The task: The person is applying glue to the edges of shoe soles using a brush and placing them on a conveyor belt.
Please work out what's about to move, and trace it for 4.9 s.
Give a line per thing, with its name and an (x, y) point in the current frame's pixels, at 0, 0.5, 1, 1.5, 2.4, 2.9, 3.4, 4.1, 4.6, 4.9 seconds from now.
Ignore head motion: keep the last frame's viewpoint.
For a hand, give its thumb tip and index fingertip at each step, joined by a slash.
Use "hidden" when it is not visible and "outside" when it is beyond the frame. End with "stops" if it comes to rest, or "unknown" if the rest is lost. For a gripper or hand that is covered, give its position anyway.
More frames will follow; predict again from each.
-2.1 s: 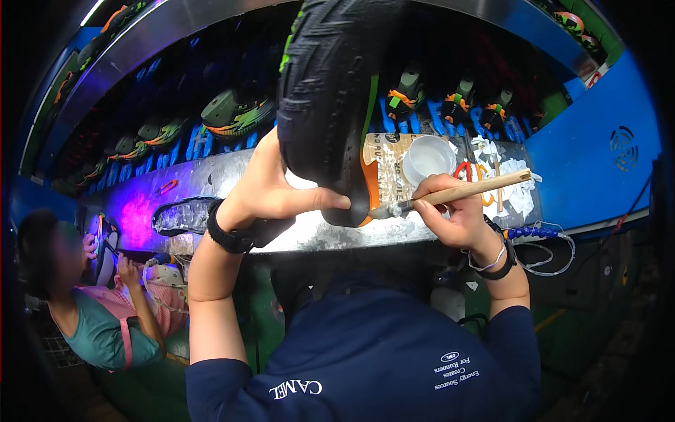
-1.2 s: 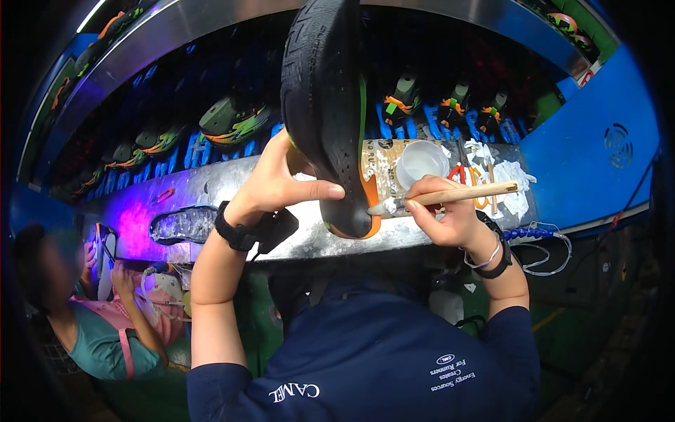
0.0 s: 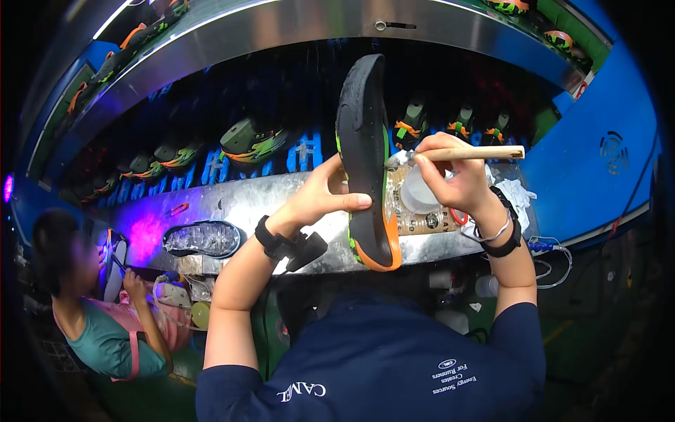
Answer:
wooden-handled glue brush: (456, 154) (456, 162) (478, 210) (501, 232) (489, 214) (482, 212) (485, 222) (480, 176) (491, 173) (476, 190)
black sole with orange and green trim: (366, 164) (372, 169) (316, 226) outside outside stops
black sole with orange and green trim: hidden hidden hidden (121, 36) (121, 36) (90, 40) (104, 8) (330, 224) (314, 182) (351, 101)
left hand: (370, 202)/(370, 156) (374, 198)/(373, 155) (296, 248)/(328, 239) outside (142, 44)/(98, 68) unknown
right hand: (421, 164)/(422, 157) (429, 162)/(429, 157) (457, 211)/(459, 207) (479, 235)/(481, 229) (478, 207)/(475, 200) (471, 201)/(468, 203) (470, 222)/(472, 218) (463, 180)/(465, 181) (470, 174)/(470, 172) (445, 197)/(447, 185)

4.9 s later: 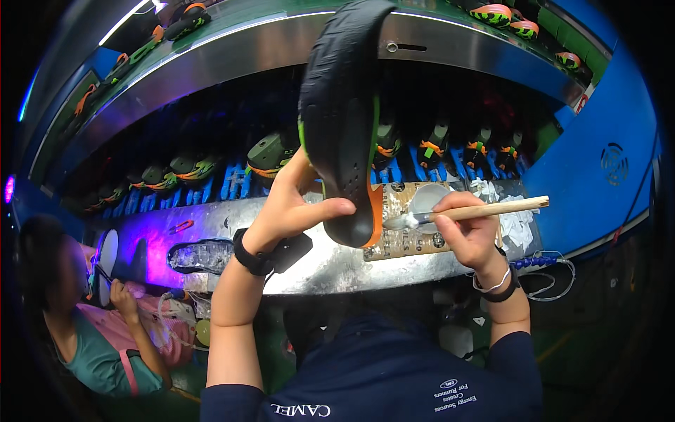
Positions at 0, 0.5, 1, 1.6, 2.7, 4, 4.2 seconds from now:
wooden-handled glue brush: (469, 212) (455, 215) (452, 221) (461, 212) (458, 164) (533, 224) (537, 240)
black sole with orange and green trim: (343, 127) (343, 132) (353, 126) (352, 140) (370, 176) (403, 171) outside
left hand: (352, 209)/(340, 141) (358, 207)/(340, 115) (357, 211)/(336, 116) (358, 191)/(343, 122) (370, 211)/(367, 166) (413, 141)/(422, 125) outside
right hand: (438, 219)/(440, 208) (422, 224)/(421, 218) (419, 228)/(420, 220) (423, 218)/(423, 212) (425, 163)/(424, 159) (525, 227)/(524, 218) (530, 239)/(528, 232)

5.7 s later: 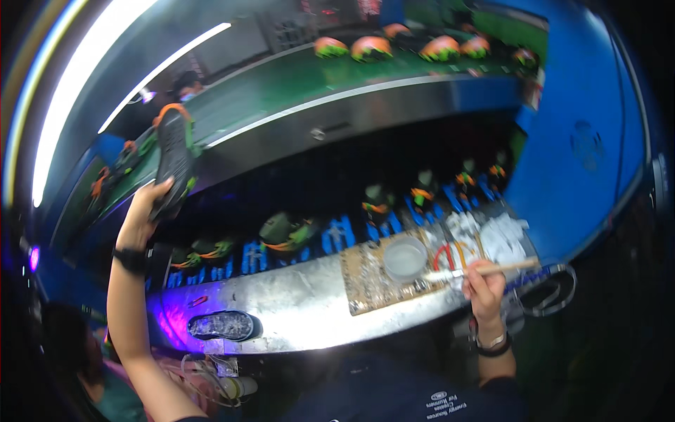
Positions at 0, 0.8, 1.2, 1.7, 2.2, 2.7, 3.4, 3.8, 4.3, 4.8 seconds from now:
wooden-handled glue brush: (481, 271) (441, 236) (438, 235) (406, 236) (392, 232) (402, 232) (410, 237) (400, 251) (404, 286) (428, 267)
black sole with orange and green trim: (174, 160) (309, 281) (298, 277) (352, 313) (360, 336) (359, 334) (364, 321) (367, 321) (356, 299) (335, 281)
left hand: (171, 179)/(177, 187) (288, 288)/(311, 258) (262, 267)/(295, 249) (308, 281)/(335, 280) (324, 300)/(351, 295) (323, 301)/(347, 285) (329, 299)/(339, 272) (331, 300)/(336, 268) (320, 288)/(317, 250) (297, 276)/(295, 239)
right hand: (472, 270)/(470, 266) (428, 243)/(431, 242) (426, 242)/(427, 241) (382, 247)/(381, 240) (364, 244)/(364, 239) (378, 243)/(378, 239) (384, 248)/(383, 241) (372, 259)/(372, 255) (373, 302)/(373, 296) (407, 281)/(406, 276)

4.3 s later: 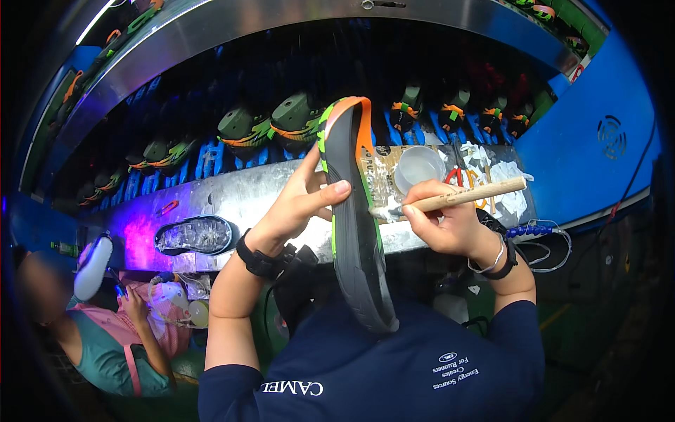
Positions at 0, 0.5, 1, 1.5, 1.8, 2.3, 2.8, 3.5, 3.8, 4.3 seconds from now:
wooden-handled glue brush: (449, 199) (479, 183) (516, 205) (503, 195) (496, 183) (491, 171) (479, 174) (494, 171) (470, 162) (469, 157)
black sole with orange and green trim: (355, 211) (333, 187) outside outside outside outside outside hidden hidden hidden
black sole with orange and green trim: hidden hidden (120, 12) (120, 12) (120, 12) (122, 29) (92, 33) (176, 106) (240, 189) (280, 213)
left hand: (346, 183)/(334, 139) (319, 162)/(312, 120) outside (221, 37)/(217, 25) (106, 61)/(97, 60) (121, 48)/(121, 47) (105, 40)/(107, 39) (152, 134)/(175, 113) (221, 202)/(236, 147) (240, 200)/(269, 184)
right hand: (407, 213)/(409, 206) (453, 194)/(451, 188) (506, 203)/(504, 200) (495, 193)/(493, 190) (487, 180)/(486, 180) (480, 166)/(479, 177) (467, 171)/(467, 173) (475, 168)/(475, 166) (451, 164)/(452, 165) (449, 162)/(449, 163)

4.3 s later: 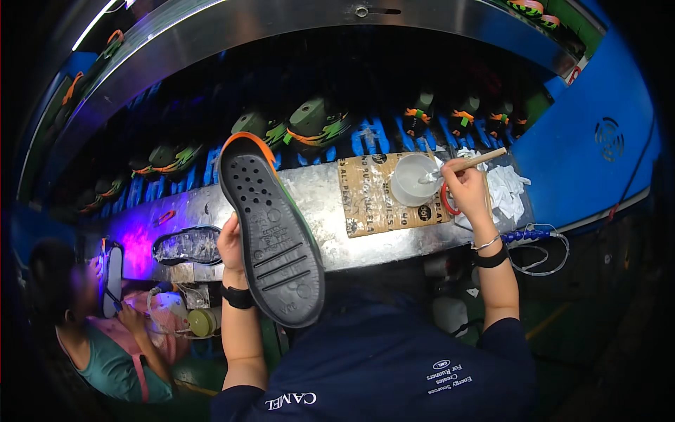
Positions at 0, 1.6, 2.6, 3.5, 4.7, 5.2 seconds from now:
wooden-handled glue brush: (463, 165) (426, 155) (423, 173) (435, 238) (480, 199) (460, 179)
black sole with orange and green trim: (270, 230) (351, 280) (353, 264) (324, 222) outside outside
black sole with orange and green trim: hidden hidden hidden hidden (50, 112) (67, 103)
left hand: (232, 214)/(260, 198) (330, 241)/(355, 229) (331, 237)/(338, 197) (301, 217)/(296, 158) (96, 104)/(85, 105) (82, 106)/(66, 118)
right hand: (443, 170)/(443, 171) (392, 168)/(391, 165) (388, 182)/(389, 180) (391, 259)/(391, 255) (465, 198)/(465, 195) (442, 178)/(443, 185)

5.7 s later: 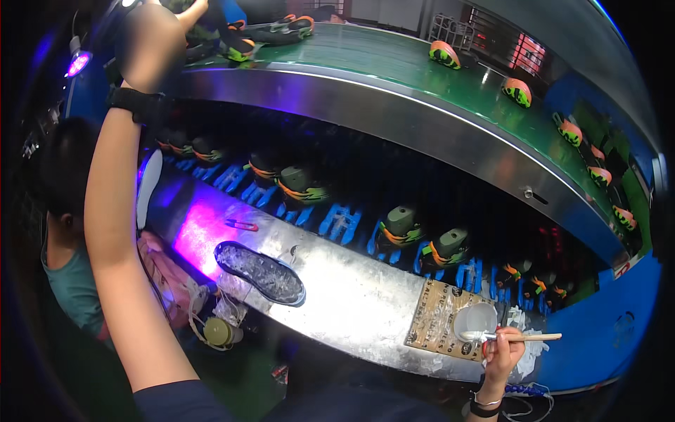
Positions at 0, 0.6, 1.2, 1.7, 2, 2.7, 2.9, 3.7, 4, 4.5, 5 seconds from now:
wooden-handled glue brush: (512, 338) (520, 353) (527, 344) (509, 315) (518, 330) (523, 343) (512, 341) (517, 350) (508, 338) (515, 338) (508, 329)
black sole with orange and green trim: (206, 32) (201, 38) (403, 361) (385, 346) (382, 350) (476, 284) (485, 297) (499, 292) (499, 294) (488, 296) (481, 293)
left hand: (205, 4)/outside (154, 4)/(151, 4) (382, 343)/(398, 306) (367, 352)/(378, 321) (375, 370)/(387, 349) (428, 329)/(455, 274) (435, 339)/(460, 282) (452, 333)/(470, 274) (451, 334)/(472, 287) (448, 332)/(464, 282) (448, 322)/(458, 274)
right hand: (500, 337)/(502, 334) (510, 350)/(510, 350) (515, 340)/(516, 339) (493, 318)/(495, 318) (499, 330)/(499, 333) (496, 343)/(502, 335) (485, 341)/(491, 333) (490, 352)/(494, 347) (482, 337)/(486, 333) (491, 328)/(495, 326) (484, 325)/(486, 323)

